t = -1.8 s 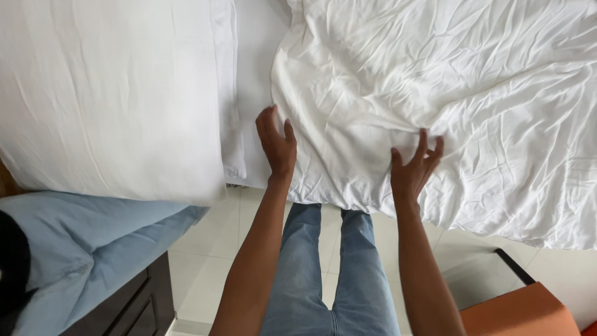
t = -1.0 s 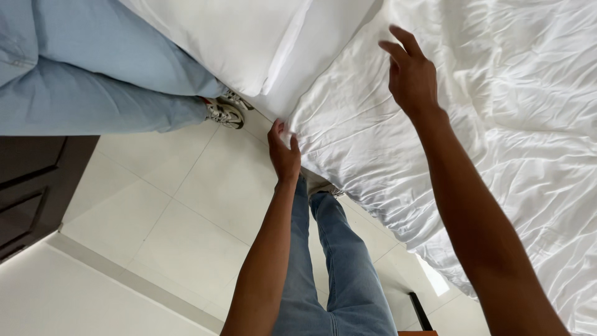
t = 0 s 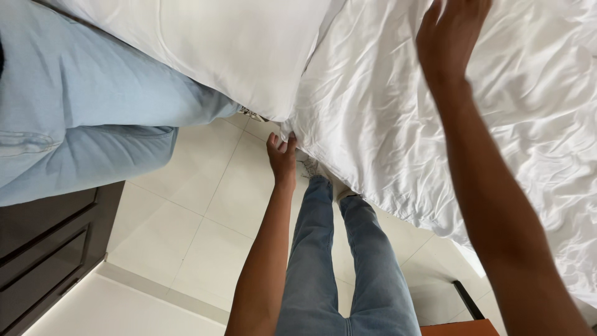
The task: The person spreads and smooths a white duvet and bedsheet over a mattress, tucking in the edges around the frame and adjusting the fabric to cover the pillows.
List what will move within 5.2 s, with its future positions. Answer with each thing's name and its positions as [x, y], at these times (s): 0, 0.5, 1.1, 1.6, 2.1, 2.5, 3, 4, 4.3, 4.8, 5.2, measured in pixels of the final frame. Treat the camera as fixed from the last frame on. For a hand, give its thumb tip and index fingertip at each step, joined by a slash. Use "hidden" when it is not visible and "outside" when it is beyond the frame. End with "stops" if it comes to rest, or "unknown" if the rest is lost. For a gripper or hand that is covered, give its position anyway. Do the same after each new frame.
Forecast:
white wrinkled bedsheet: [513, 107] [512, 119] [520, 147] [542, 150] [558, 126] outside outside [529, 126] [555, 134] [589, 159] [592, 162]
left hand: [292, 131]/[274, 133] [277, 144]/[259, 144] [404, 150]/[400, 120] [404, 138]/[399, 114] [433, 146]/[460, 95] [457, 107]/[454, 87] [455, 75]/[479, 30] [450, 171]/[471, 152] [457, 180]/[468, 153] [495, 219]/[504, 190] [508, 224]/[510, 193]
right hand: [422, 20]/outside [458, 130]/[471, 109] [511, 187]/[536, 187] [595, 201]/outside outside outside [584, 65]/outside [462, 197]/[478, 181] [554, 239]/[571, 231] outside [556, 315]/[548, 318]

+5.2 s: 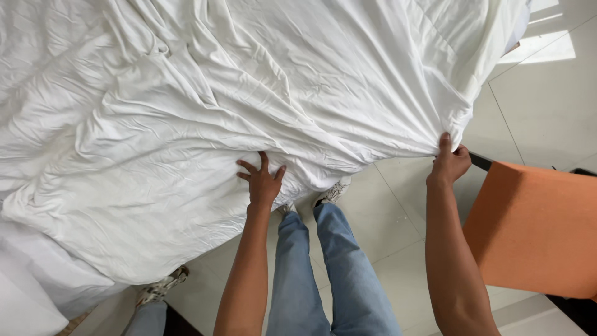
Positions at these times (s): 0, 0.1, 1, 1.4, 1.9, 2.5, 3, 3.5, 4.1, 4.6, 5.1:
white wrinkled bedsheet: [233, 93] [238, 93] [229, 75] [238, 95] [193, 111] [213, 82] [263, 30] [343, 71] [337, 98] [305, 87] [264, 8]
left hand: [285, 165]/[260, 150] [286, 167]/[262, 150] [259, 163]/[246, 150] [291, 119]/[284, 103] [275, 50]/[277, 52] [289, 148]/[282, 122] [293, 149]/[287, 123] [328, 139]/[311, 119] [417, 136]/[414, 119] [413, 126]/[407, 109] [419, 138]/[406, 132]
right hand: [449, 134]/[453, 142] [454, 130]/[465, 135] [486, 36]/[503, 17] [338, 131]/[348, 118] [362, 91]/[360, 93] [418, 160]/[415, 157] [447, 112]/[429, 123] [568, 116]/[580, 113] [494, 47]/[507, 34] outside outside

